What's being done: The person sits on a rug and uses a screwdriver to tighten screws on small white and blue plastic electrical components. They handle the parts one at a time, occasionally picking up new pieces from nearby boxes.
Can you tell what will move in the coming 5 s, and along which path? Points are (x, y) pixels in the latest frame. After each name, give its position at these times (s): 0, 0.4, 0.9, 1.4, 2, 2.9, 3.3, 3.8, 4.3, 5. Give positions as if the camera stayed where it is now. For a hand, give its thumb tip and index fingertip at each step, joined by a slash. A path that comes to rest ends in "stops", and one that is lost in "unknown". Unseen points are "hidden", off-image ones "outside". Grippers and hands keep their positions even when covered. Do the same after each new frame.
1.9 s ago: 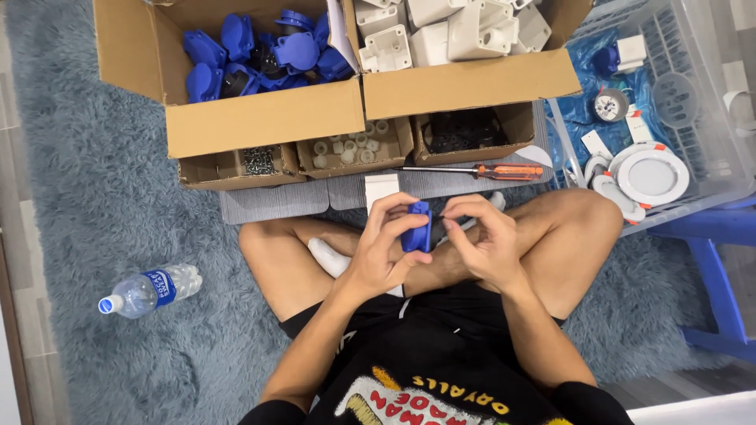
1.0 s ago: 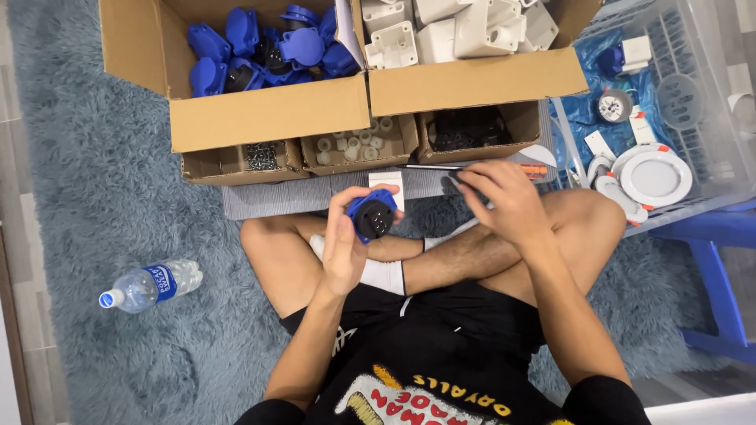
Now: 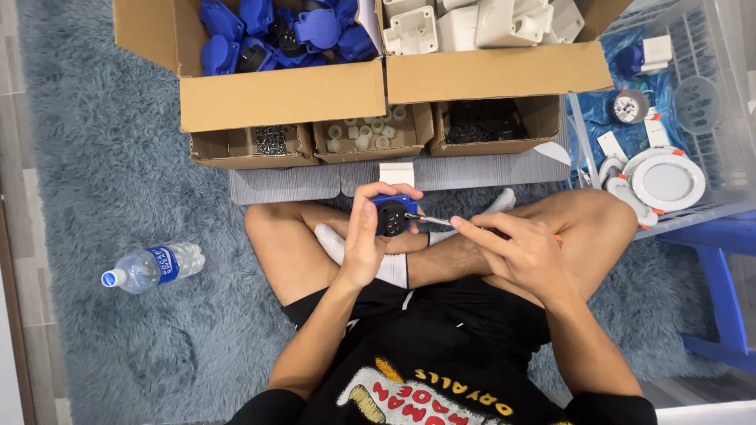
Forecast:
blue socket with black terminal back: (393, 216) (397, 219) (390, 220) (376, 207) (390, 216) (369, 207) (380, 211) (381, 215) (358, 198) (398, 229)
orange-handled screwdriver: (484, 228) (493, 225) (477, 233) (471, 229) (479, 230) (471, 231) (463, 236) (456, 242) (453, 231) (443, 272)
left hand: (363, 203)/(392, 195) (380, 204)/(403, 201) (385, 204)/(402, 205) (367, 196)/(382, 187) (378, 195)/(398, 197) (359, 192)/(379, 189) (371, 196)/(386, 194) (369, 196)/(388, 196) (364, 215)/(351, 179) (375, 217)/(396, 208)
right hand: (478, 230)/(456, 219) (480, 226)/(454, 220) (465, 231)/(440, 227) (458, 230)/(438, 222) (459, 230)/(437, 223) (456, 230)/(436, 222) (447, 235)/(429, 228) (442, 240)/(419, 238) (443, 231)/(436, 219) (395, 250)/(402, 216)

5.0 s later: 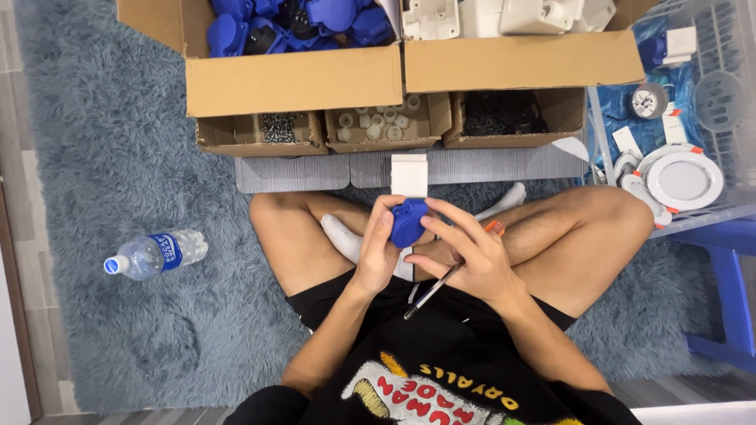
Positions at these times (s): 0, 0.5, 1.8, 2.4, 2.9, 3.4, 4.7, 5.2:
blue socket with black terminal back: (408, 223) (415, 231) (416, 245) (432, 243) (431, 234) (430, 226) (273, 78) (277, 10)
orange-handled screwdriver: (455, 269) (457, 268) (474, 271) (491, 258) (501, 269) (492, 267) (530, 175) (520, 165)
left hand: (383, 210)/(405, 201) (393, 213)/(419, 206) (400, 217)/(428, 224) (462, 267)/(452, 219) (440, 243)/(442, 212) (446, 250)/(435, 202) (276, 100)/(281, 59) (279, 72)/(281, 51)
right hand: (405, 245)/(415, 211) (408, 247)/(417, 218) (418, 267)/(436, 213) (458, 238)/(453, 212) (457, 234)/(453, 219) (451, 244)/(452, 221) (521, 169)/(502, 170) (517, 164)/(486, 165)

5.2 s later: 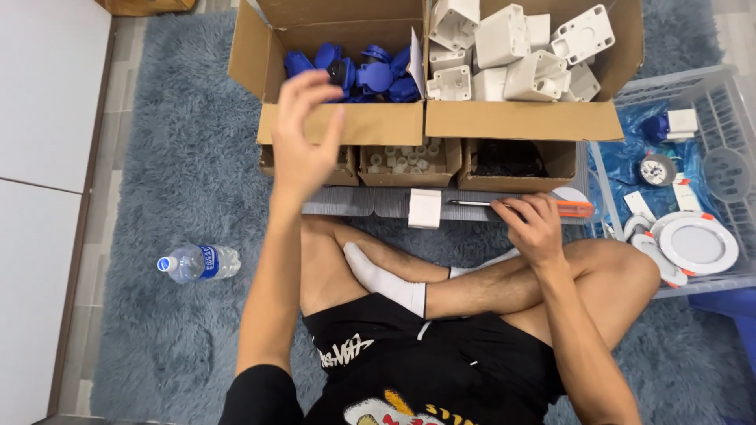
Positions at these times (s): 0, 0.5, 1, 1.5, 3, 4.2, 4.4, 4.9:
white plastic housing box: (424, 208) (425, 209) (437, 234) (441, 243) (420, 260) (452, 85) stops
left hand: (338, 110)/(341, 96) (446, 239)/(419, 192) (445, 265)/(424, 217) (437, 274)/(428, 224) (415, 266)/(418, 226) (396, 206)/(382, 208) (396, 207)/(383, 217) (388, 223)/(383, 226)
right hand: (522, 205)/(495, 205) (502, 210)/(485, 208) (465, 252)/(467, 226) (444, 268)/(468, 234) (417, 286)/(444, 261) (461, 82)/(475, 38) (516, 91)/(538, 48) outside

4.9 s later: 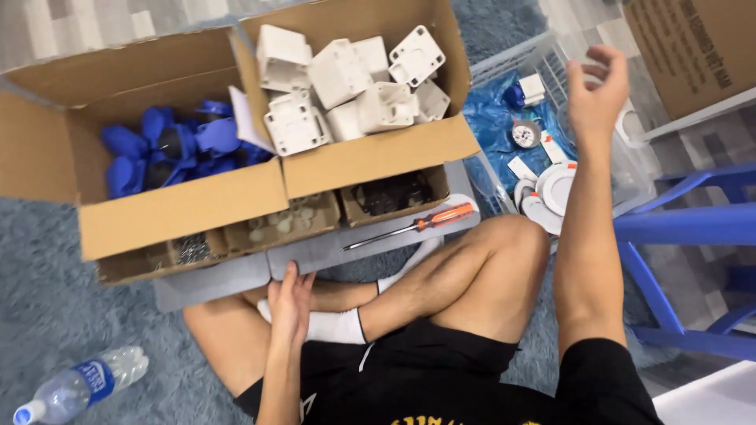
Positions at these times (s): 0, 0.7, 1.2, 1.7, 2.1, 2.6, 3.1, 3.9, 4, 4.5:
assembled white box with blue socket: (526, 91) (527, 87) (561, 74) (431, 274) (331, 308) (312, 280) (314, 269) stops
left hand: (293, 266)/(289, 271) (291, 277)/(293, 285) (294, 269)/(301, 268) (328, 321)/(338, 289) (336, 329)/(310, 276) (302, 284)/(308, 269) (319, 274)/(301, 268) (301, 279)/(315, 267) (301, 277)/(310, 268) (298, 280)/(316, 272)
right hand: (574, 60)/(590, 49) (514, 98)/(543, 81) (552, 81)/(589, 65) (457, 303)/(446, 230) (347, 339)/(343, 263) (330, 292)/(320, 258) (333, 280)/(326, 249) stops

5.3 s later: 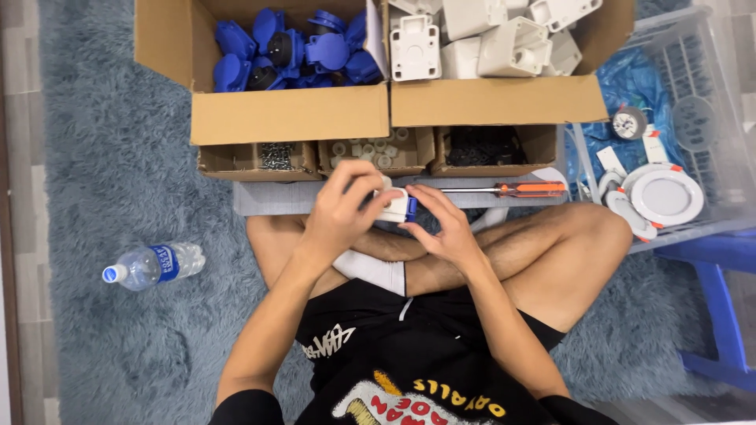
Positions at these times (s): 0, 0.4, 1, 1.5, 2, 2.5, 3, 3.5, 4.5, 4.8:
orange-handled screwdriver: (494, 190) (494, 190) (493, 188) (507, 211) (496, 224) stops
left hand: (398, 189)/(383, 188) (394, 162)/(398, 165) (416, 219)/(411, 193) stops
right hand: (403, 223)/(407, 189) (406, 219)/(413, 186) (520, 196)/(534, 173) (553, 224)/(555, 213) (541, 231)/(541, 220) (533, 231)/(532, 213) (524, 232)/(513, 212) (526, 238)/(532, 221) (528, 235)/(530, 222) (527, 230)/(524, 215)

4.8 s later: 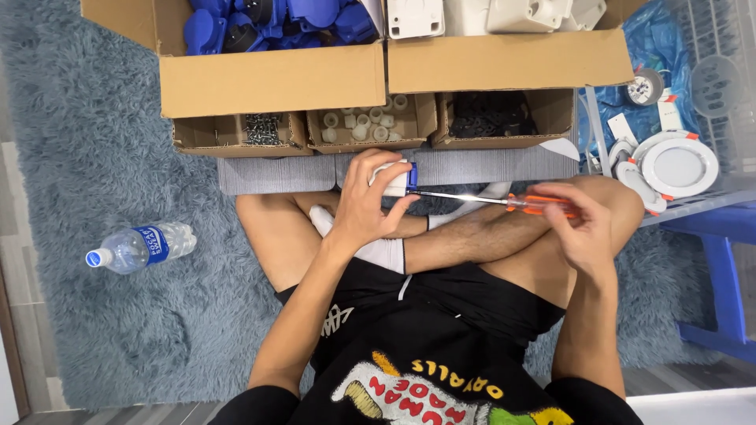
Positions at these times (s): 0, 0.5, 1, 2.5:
right hand: (538, 205)/(535, 188) (535, 219)/(542, 193) (539, 219)/(549, 200) (545, 217)/(548, 203)

